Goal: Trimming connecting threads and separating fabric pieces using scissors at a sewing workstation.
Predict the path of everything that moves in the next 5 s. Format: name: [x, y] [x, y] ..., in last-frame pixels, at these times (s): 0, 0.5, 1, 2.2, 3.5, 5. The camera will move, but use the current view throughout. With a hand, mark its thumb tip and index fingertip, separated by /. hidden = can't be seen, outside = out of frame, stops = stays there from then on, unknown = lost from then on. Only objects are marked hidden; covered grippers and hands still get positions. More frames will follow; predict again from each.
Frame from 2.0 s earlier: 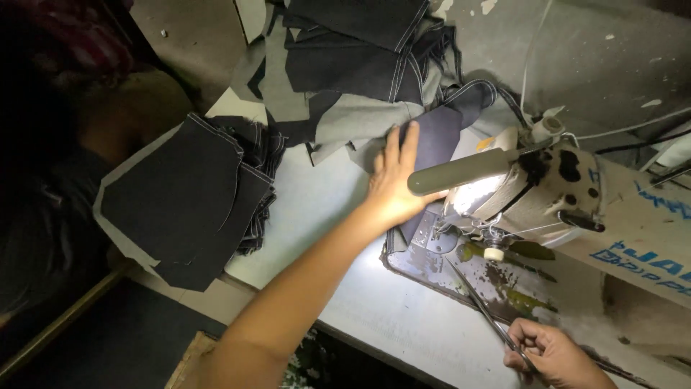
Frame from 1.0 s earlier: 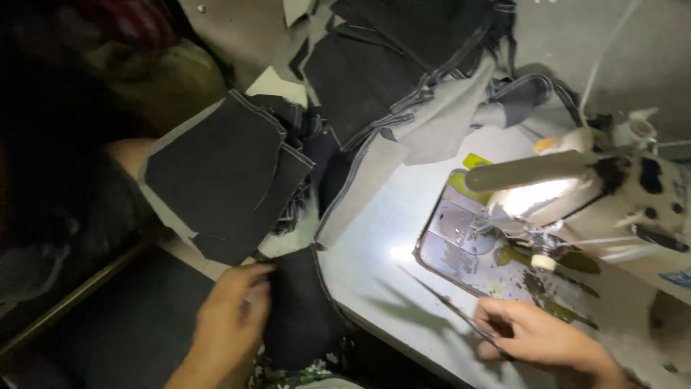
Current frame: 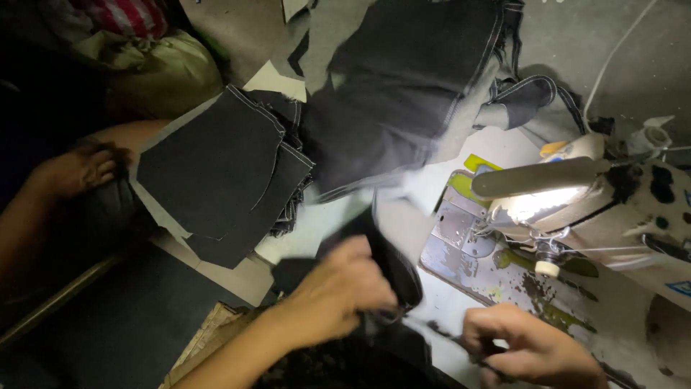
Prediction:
metal scissors: [453, 338] [484, 330] [459, 277] [491, 372] [452, 353] [256, 257]
dark denim pocket piece: hidden [370, 235] [359, 194] [406, 253] [430, 235] [371, 219]
left hand: [353, 313]/[390, 305] outside [326, 381]/[355, 380] [356, 253]/[400, 258] [395, 289]/[403, 235] [382, 306]/[398, 281]
right hand: [481, 370]/[485, 356] [500, 361]/[519, 346] [490, 325]/[473, 313] outside outside/[473, 388] [305, 274]/[295, 282]

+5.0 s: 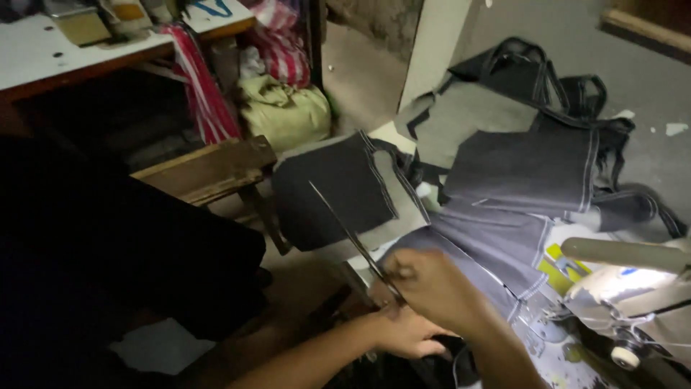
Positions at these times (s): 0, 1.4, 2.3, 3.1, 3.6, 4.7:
metal scissors: [369, 259] outside outside outside outside outside
dark denim pocket piece: [453, 270] [459, 299] [447, 316] [449, 311] [371, 195] hidden
dark denim pocket piece: [497, 240] [484, 252] [464, 267] [447, 268] stops
left hand: [444, 354]/[463, 337] [445, 375]/[446, 365] outside/[411, 379] [413, 386]/[417, 381] [395, 145]/[406, 104] unknown
right hand: [401, 286]/[393, 288] outside outside outside outside outside

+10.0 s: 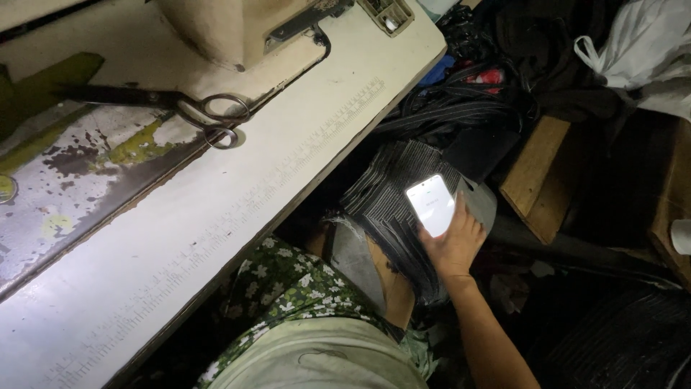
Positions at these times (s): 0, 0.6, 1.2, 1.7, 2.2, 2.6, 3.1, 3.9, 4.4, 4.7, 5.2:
metal scissors: [175, 104] [175, 104] [175, 104] [181, 130] [185, 117] [194, 166] [48, 277] [118, 246] outside [26, 364] [117, 308]
smartphone: [432, 205] [435, 203] [417, 260] hidden hidden hidden hidden hidden hidden hidden hidden
right hand: [422, 227]/[464, 192] [423, 229]/[466, 192] [373, 231]/[395, 192] [220, 169]/[192, 157] [230, 162]/[225, 137] [239, 198]/[236, 185] [83, 304]/[72, 280] [150, 263]/[137, 234] outside/[3, 348] outside/[49, 338] [157, 318]/[140, 322]

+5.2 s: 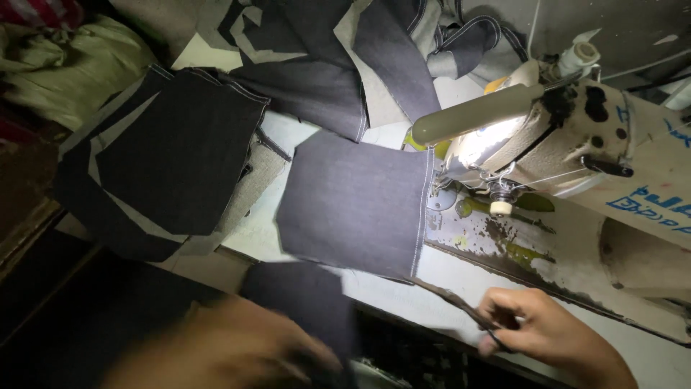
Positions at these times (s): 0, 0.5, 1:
metal scissors: [464, 306] [510, 306] [517, 305]
dark denim pocket piece: [302, 303] [216, 145] [216, 145]
dark denim pocket piece: [354, 205] [354, 205] [329, 265]
dark denim pocket piece: [391, 59] [391, 59] [398, 156]
left hand: [287, 355]/[329, 362] [341, 142]/[357, 121] [401, 352]/[412, 291]
right hand: [487, 339]/[493, 334] [526, 342]/[534, 339] [522, 332]/[542, 323]

